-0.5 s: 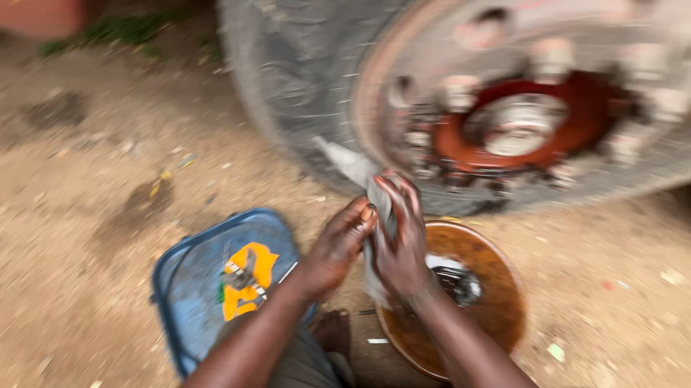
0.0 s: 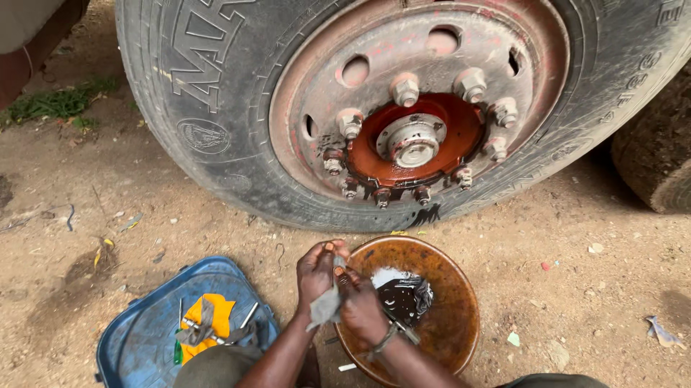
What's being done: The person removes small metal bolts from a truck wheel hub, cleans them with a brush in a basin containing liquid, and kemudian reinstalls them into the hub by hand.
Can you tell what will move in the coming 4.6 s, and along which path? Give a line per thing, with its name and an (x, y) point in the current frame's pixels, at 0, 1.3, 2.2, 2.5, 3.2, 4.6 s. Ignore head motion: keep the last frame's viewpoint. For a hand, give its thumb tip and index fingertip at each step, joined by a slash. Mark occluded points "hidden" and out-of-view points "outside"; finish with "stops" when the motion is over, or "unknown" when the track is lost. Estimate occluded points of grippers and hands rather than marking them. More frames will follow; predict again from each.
grey cloth rag: (328, 300) (391, 260) (352, 263) (383, 259) (352, 253) hidden
left hand: (340, 246)/(346, 239) (346, 269)/(386, 273) (328, 244)/(358, 248) (297, 251)/(361, 235) (374, 272)/(373, 243) (214, 341)/(198, 345)
right hand: (347, 269)/(336, 264) (399, 251)/(388, 248) (363, 264)/(361, 247) (384, 228)/(372, 229) (374, 249)/(351, 246) unknown

